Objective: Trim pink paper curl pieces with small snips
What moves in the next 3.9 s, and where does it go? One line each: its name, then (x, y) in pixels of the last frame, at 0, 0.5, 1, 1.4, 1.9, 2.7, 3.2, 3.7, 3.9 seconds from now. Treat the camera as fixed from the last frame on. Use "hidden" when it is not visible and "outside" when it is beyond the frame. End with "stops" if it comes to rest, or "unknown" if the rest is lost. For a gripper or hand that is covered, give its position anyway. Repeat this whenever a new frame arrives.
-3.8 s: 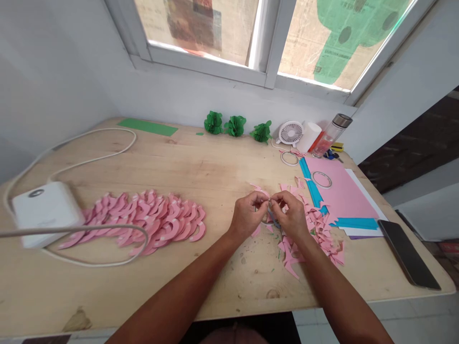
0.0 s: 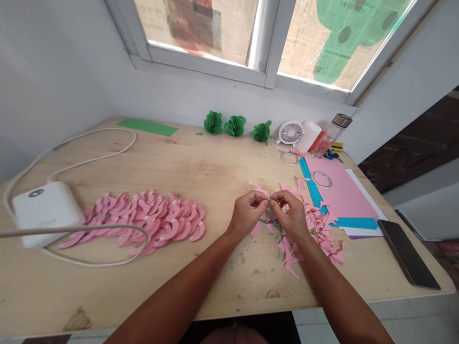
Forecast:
pink paper curl piece: (261, 191) (261, 193) (265, 195) (264, 193) (266, 187) (269, 187) stops

